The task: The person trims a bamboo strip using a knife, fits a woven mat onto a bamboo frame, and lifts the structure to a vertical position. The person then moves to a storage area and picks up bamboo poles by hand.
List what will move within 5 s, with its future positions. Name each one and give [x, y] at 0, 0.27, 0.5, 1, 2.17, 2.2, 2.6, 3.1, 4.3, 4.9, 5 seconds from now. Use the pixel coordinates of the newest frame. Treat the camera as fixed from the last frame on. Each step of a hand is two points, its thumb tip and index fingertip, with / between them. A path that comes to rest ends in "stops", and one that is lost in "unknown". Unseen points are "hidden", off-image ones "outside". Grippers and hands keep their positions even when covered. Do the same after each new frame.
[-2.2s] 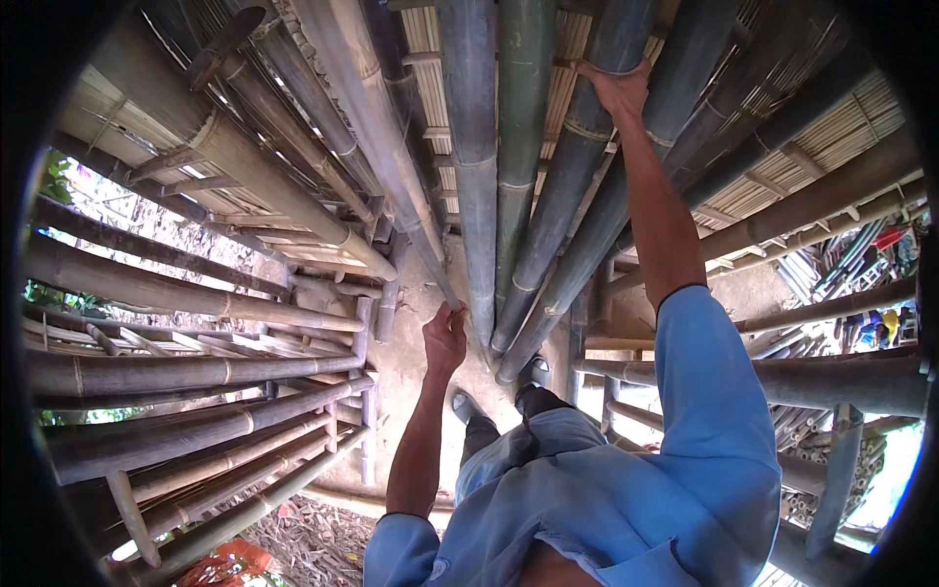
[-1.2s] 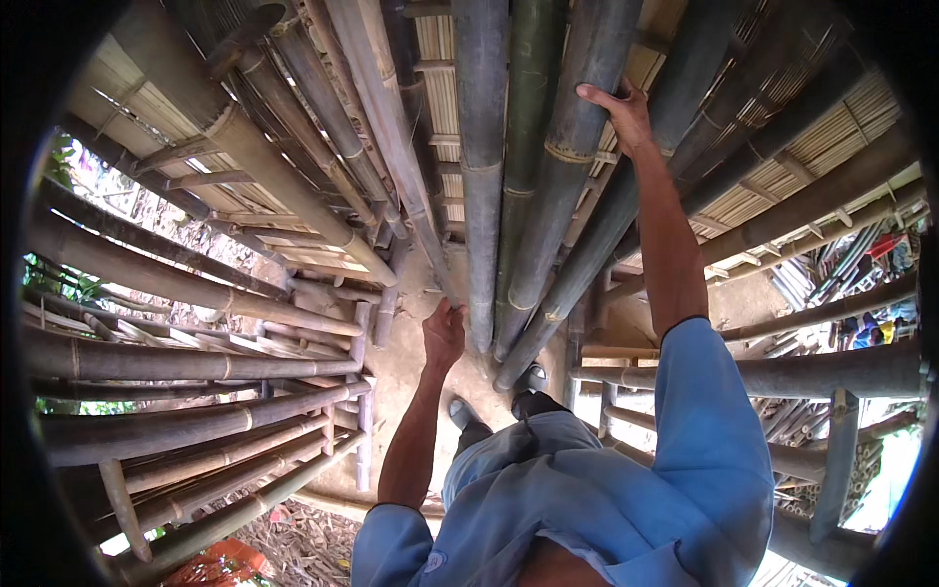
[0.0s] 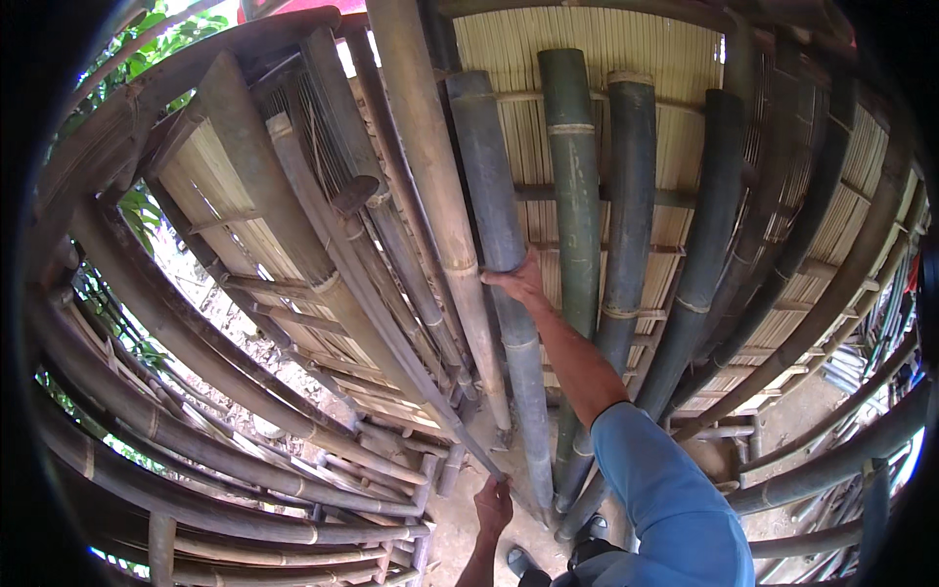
long thin bamboo strip: [399, 349] [361, 397] [392, 388] [473, 376] [534, 388] [534, 391] [537, 311] [533, 296] [475, 326] [357, 358] [294, 398]
thick grey bamboo pole: [511, 293] [485, 310] [497, 323] [606, 375] [703, 459] [707, 458] [707, 393] [711, 373] [578, 354] [440, 376] [400, 391]
left hand: [496, 489]/[498, 485] [481, 495]/[484, 494] [496, 488]/[495, 486] [513, 487]/[513, 487] [536, 440]/[535, 440] [539, 439]/[538, 438] [551, 406]/[543, 405] [545, 373]/[537, 377] [535, 438]/[516, 411] [529, 481]/[484, 449] [523, 490]/[468, 461]
right hand: [470, 283]/[501, 250] [461, 312]/[485, 283] [487, 372]/[518, 320] [549, 445]/[575, 397] [631, 512]/[673, 461] [630, 510]/[673, 463] [610, 501]/[643, 453] [612, 487]/[641, 443] [547, 442]/[577, 378] [609, 385]/[652, 336] [643, 349]/[686, 324]

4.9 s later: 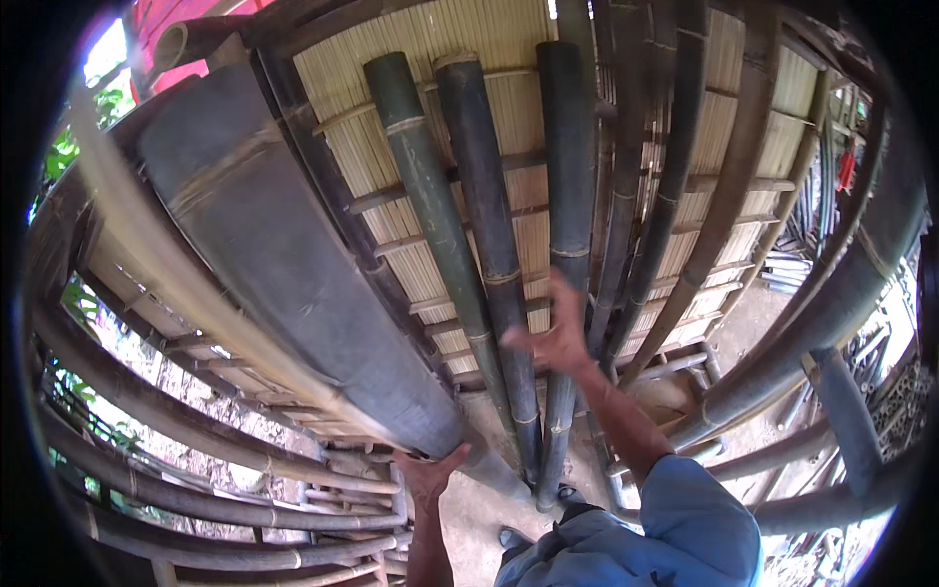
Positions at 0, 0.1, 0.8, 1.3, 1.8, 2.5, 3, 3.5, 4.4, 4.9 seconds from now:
long thin bamboo strip: [279, 367] [234, 415] outside hidden hidden hidden hidden hidden hidden hidden
thick grey bamboo pole: [367, 367] [336, 388] [319, 550] hidden hidden hidden hidden hidden hidden hidden
dark green-black bamboo pole: [568, 271] [568, 271] [549, 338] outside hidden hidden hidden hidden hidden hidden
left hand: [463, 449]/[415, 427] [459, 459]/[404, 441] [458, 523]/[393, 548] unknown
right hand: [514, 339]/[549, 281] [552, 295]/[596, 262] [534, 374]/[539, 324] [478, 575]/[438, 528] outside unknown

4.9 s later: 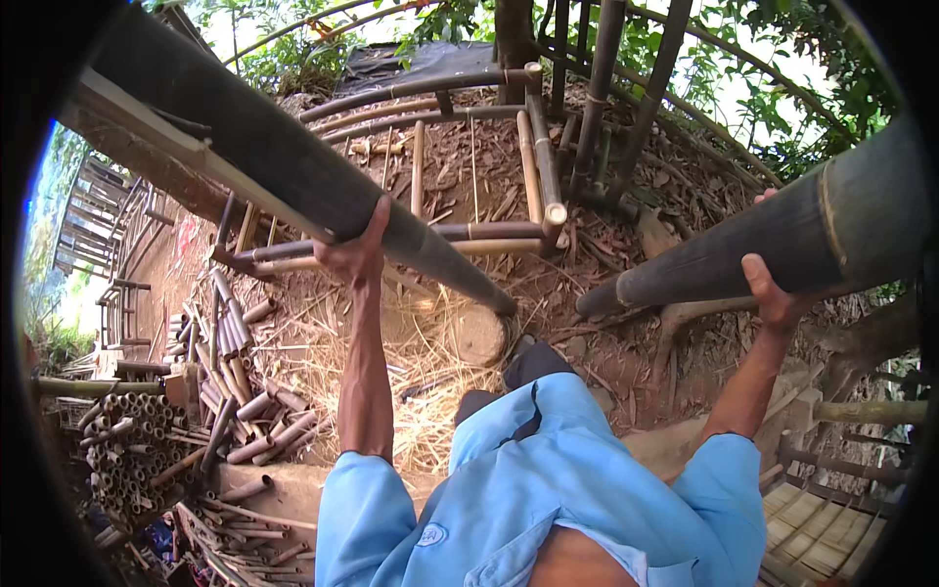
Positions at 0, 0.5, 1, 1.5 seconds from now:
long thin bamboo strip: [249, 191] [234, 159] [217, 209] [218, 225]
thick grey bamboo pole: [326, 191] [280, 161] [247, 200] [248, 216]
dark green-black bamboo pole: [770, 247] [594, 11] [313, 95] [340, 185]
left hand: [383, 199]/[329, 203] [327, 172]/[309, 178] [280, 200]/[274, 208] [275, 206]/[272, 216]
right hand: [758, 252]/[800, 197] [562, 34]/outside [323, 110]/[315, 74] [345, 195]/[335, 174]

